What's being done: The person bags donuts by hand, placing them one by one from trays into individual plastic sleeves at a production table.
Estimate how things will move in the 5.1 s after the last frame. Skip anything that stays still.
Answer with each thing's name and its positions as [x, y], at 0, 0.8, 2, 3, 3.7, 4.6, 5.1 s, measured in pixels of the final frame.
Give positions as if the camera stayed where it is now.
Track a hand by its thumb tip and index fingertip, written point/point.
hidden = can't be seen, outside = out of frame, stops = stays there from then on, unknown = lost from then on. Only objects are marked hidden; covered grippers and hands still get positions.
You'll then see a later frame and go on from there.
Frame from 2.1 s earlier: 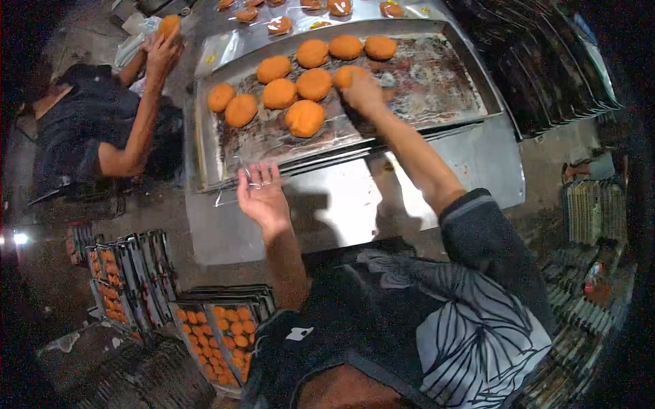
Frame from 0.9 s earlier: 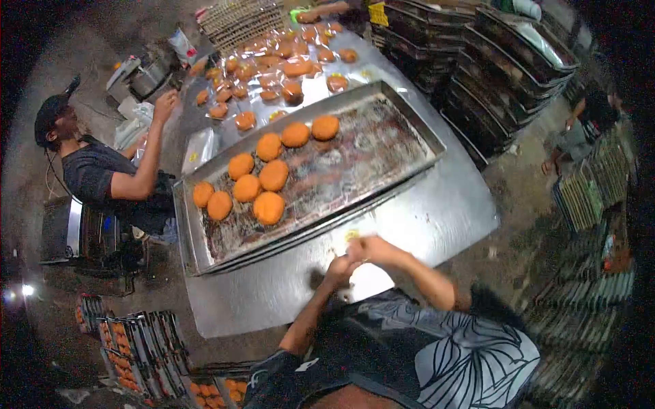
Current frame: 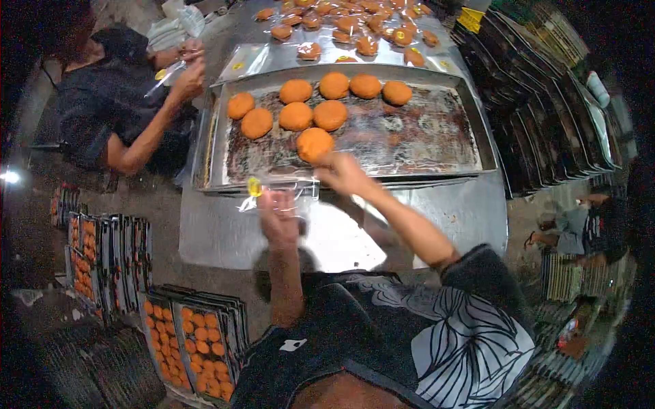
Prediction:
round orange donut: [315, 145] [351, 168] [353, 188] hidden hidden hidden hidden
round orange donut: [397, 93] [397, 93] [397, 93] [397, 93] [384, 91] [358, 183] [406, 19]
clear plastic sleeve with yellow label: [280, 192] [318, 151] [364, 178] hidden hidden hidden hidden
clear plastic sleeve with yellow label: hidden hidden hidden [405, 237] [284, 178] [357, 177] [409, 17]
left hand: [263, 197]/[267, 188] [343, 180]/[340, 158] [358, 189]/[370, 185] [416, 241]/[415, 238] [269, 178]/[269, 169] [360, 192]/[368, 180] [381, 240]/[380, 237]
right hand: [317, 177]/[315, 155] [362, 199]/[384, 169] [385, 215]/[420, 174] [416, 247]/[418, 243] [375, 100]/[384, 85] [372, 213]/[400, 180] [382, 220]/[383, 213]

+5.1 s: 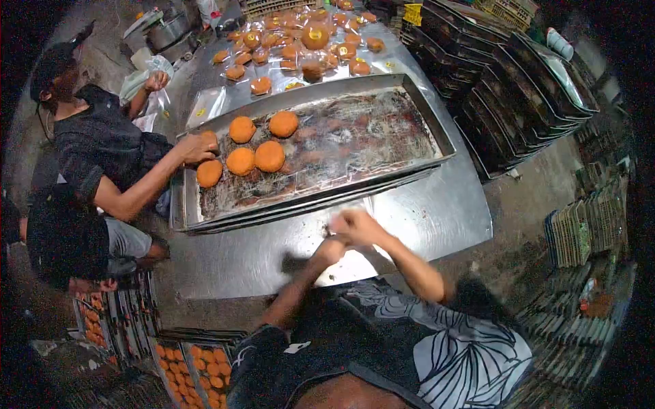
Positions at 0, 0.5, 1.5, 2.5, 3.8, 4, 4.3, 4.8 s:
round orange donut: [269, 156] [269, 156] [236, 222] [313, 38] hidden hidden hidden hidden
round orange donut: [241, 161] [241, 161] [241, 161] [241, 161] [232, 159] [197, 209] [238, 193] [309, 46]
clear plastic sleeve with yellow label: [340, 231] [338, 232] [211, 202] [314, 35] hidden hidden hidden hidden
clear plastic sleeve with yellow label: hidden hidden hidden [344, 230] [176, 236] [182, 230] [230, 183] [311, 43]
left hand: [349, 250]/[349, 247] [352, 235]/[351, 234] [216, 214]/[225, 201] [346, 251]/[348, 246] [165, 239]/[168, 230] [177, 232]/[182, 219] [227, 203]/[240, 188] [354, 253]/[354, 244]
right hand: [332, 229]/[336, 222] [354, 246]/[352, 241] [249, 244]/[236, 193] [305, 149]/[309, 120] [229, 171]/[232, 151] [207, 221]/[189, 194] [244, 218]/[248, 174] [303, 124]/[308, 101]

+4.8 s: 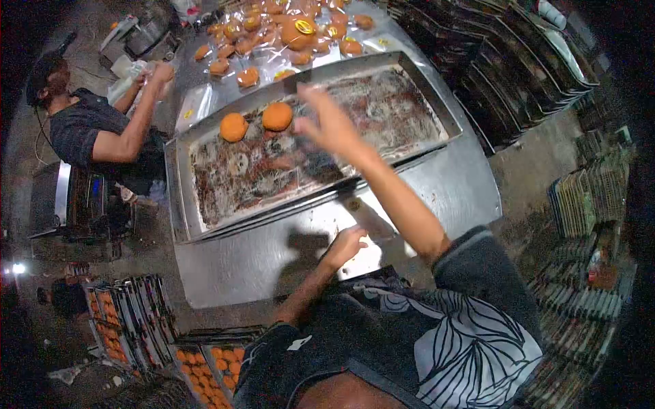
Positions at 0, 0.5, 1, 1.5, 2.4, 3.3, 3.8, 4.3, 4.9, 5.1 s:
round orange donut: [277, 117] [277, 117] [277, 117] [238, 156] [272, 54] hidden hidden hidden hidden hidden
round orange donut: hidden hidden hidden hidden hidden [220, 345] [220, 345] [215, 343] [172, 319] [132, 262]
round orange donut: hidden hidden hidden hidden hidden [247, 348] [247, 348] [235, 338] [207, 332] [188, 300]
round orange donut: hidden hidden hidden hidden hidden [255, 360] [255, 360] [250, 353] [220, 363] [192, 340]
round orange donut: hidden hidden hidden hidden hidden [234, 349] [234, 349] [226, 343] [188, 328] [155, 284]
round orange donut: hidden hidden hidden hidden hidden [262, 377] [262, 377] [264, 371] [225, 386] [190, 372]
metal baking tray: [229, 366] [229, 366] [229, 366] [229, 366] [229, 366] [229, 366] [251, 393] [242, 396] [218, 390] [190, 366]
clear plastic sleeve with yellow label: [356, 222] [369, 234] [262, 189] [187, 257] [272, 50] hidden hidden hidden hidden hidden
left hand: [366, 246]/[365, 236] [370, 235]/[370, 234] [257, 209]/[262, 195] [179, 262]/[178, 253] [289, 287]/[292, 271] outside outside outside outside outside
right hand: [301, 122]/[304, 95] [376, 239]/[382, 240] [282, 192]/[262, 192] [237, 168]/[229, 150] [231, 98]/[233, 83] [280, 370]/[280, 364] [274, 379]/[278, 378] [275, 377]/[280, 376] outside/[254, 406] outside/[237, 406]

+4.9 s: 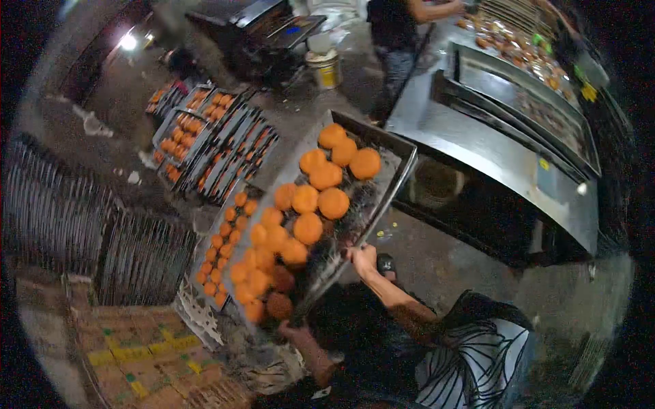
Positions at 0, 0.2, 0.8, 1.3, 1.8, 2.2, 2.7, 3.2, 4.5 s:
round orange donut: [332, 136] [386, 68] [538, 127] [543, 121] [543, 121] [543, 121] [543, 121] [543, 121] [528, 119]
round orange donut: [364, 164] [417, 117] [539, 151] [541, 141] stops
round orange donut: [333, 202] [368, 148] [516, 138] [525, 129] [512, 121] stops
round orange donut: [344, 151] [395, 91] [540, 137] [545, 129] [526, 127] stops
round orange donut: [308, 228] [323, 173] [490, 117] [501, 106] [479, 119] stops
metal baking tray: [310, 220] [338, 164] [478, 122] [486, 116] stops
clear plastic sleeve with yellow label: hidden hidden hidden [504, 183] [504, 183] [507, 193] [523, 197] [535, 141] [462, 127]
left hand: [282, 320]/[285, 313] [275, 277]/[277, 269] [425, 114]/[424, 120] [440, 97]/[410, 98] [504, 182]/[505, 177] [504, 203]/[509, 205] [526, 198]/[524, 200] [536, 141]/[535, 137] [472, 119]/[465, 116]
right hand: [349, 251]/[351, 251] [385, 213]/[386, 211] [513, 148]/[529, 160] [498, 130]/[502, 134] [518, 191]/[528, 198] [521, 198]/[522, 202] [532, 201]/[534, 207] [550, 151]/[542, 141] [526, 123]/[531, 120]

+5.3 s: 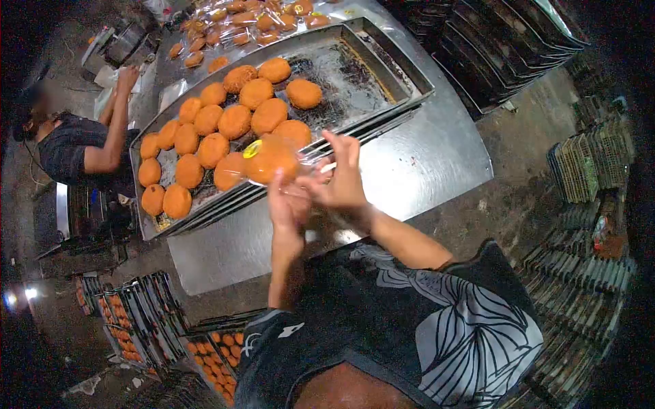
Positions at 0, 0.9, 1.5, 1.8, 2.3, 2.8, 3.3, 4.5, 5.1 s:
round orange donut: [293, 134] [293, 134] [293, 134] [291, 136] [282, 156] outside hidden hidden hidden
round orange donut: [269, 117] [269, 117] [269, 117] [269, 117] [269, 117] [269, 117] [269, 117] [238, 191] hidden
clear plastic sleeve with yellow label: hidden [354, 195] [240, 191] [201, 210] [270, 149] outside hidden hidden hidden
clear plastic sleeve with yellow label: hidden hidden hidden hidden hidden [338, 199] [368, 207] [198, 193] hidden
left hand: [279, 178]/[297, 166] [368, 206]/[365, 209] [231, 197]/[227, 184] [198, 211]/[195, 201] [292, 173]/[298, 151] [352, 211]/[349, 208] [370, 216]/[371, 216] [194, 202]/[200, 180] [357, 216]/[356, 196]
right hand: [303, 180]/[326, 135] [376, 209]/[376, 207] [270, 168]/[275, 157] [282, 148]/[298, 122] [288, 159]/[307, 125] [313, 176]/[309, 159] [377, 213]/[384, 217] [243, 223]/[223, 193] [283, 40]/[284, 37]

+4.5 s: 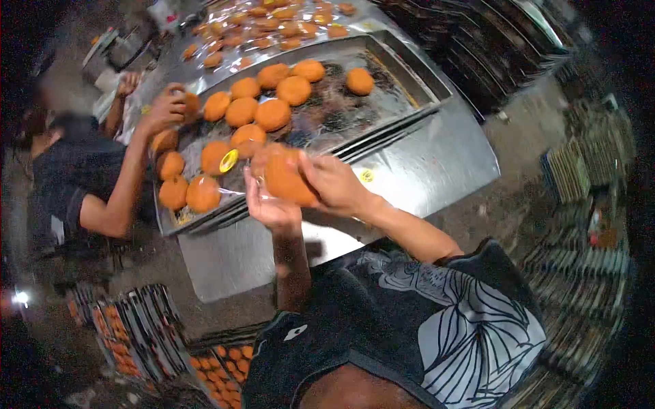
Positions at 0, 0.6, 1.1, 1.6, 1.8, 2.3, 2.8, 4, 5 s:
round orange donut: [359, 82] [359, 82] [359, 82] [359, 82] [359, 82] [359, 80] [306, 155] hidden hidden
clear plastic sleeve with yellow label: hidden [382, 185] [382, 178] [403, 188] [389, 147] [236, 170] [284, 146] hidden hidden
clear plastic sleeve with yellow label: hidden hidden hidden hidden hidden hidden hidden [391, 194] [206, 213]
left hand: [248, 180]/[254, 159] [398, 206]/[396, 187] [400, 177]/[396, 174] [412, 196]/[408, 191] [417, 181]/[420, 174] [228, 176]/[228, 168] [281, 159]/[288, 137] [399, 206]/[397, 205] [200, 219]/[198, 207]
right hand: [309, 202]/[299, 163] [360, 34]/[357, 33] [392, 199]/[389, 189] [420, 192]/[417, 194] [416, 136]/[399, 140] [345, 75]/[362, 73] [308, 177]/[328, 119] [408, 196]/[405, 199] [263, 164]/[273, 145]

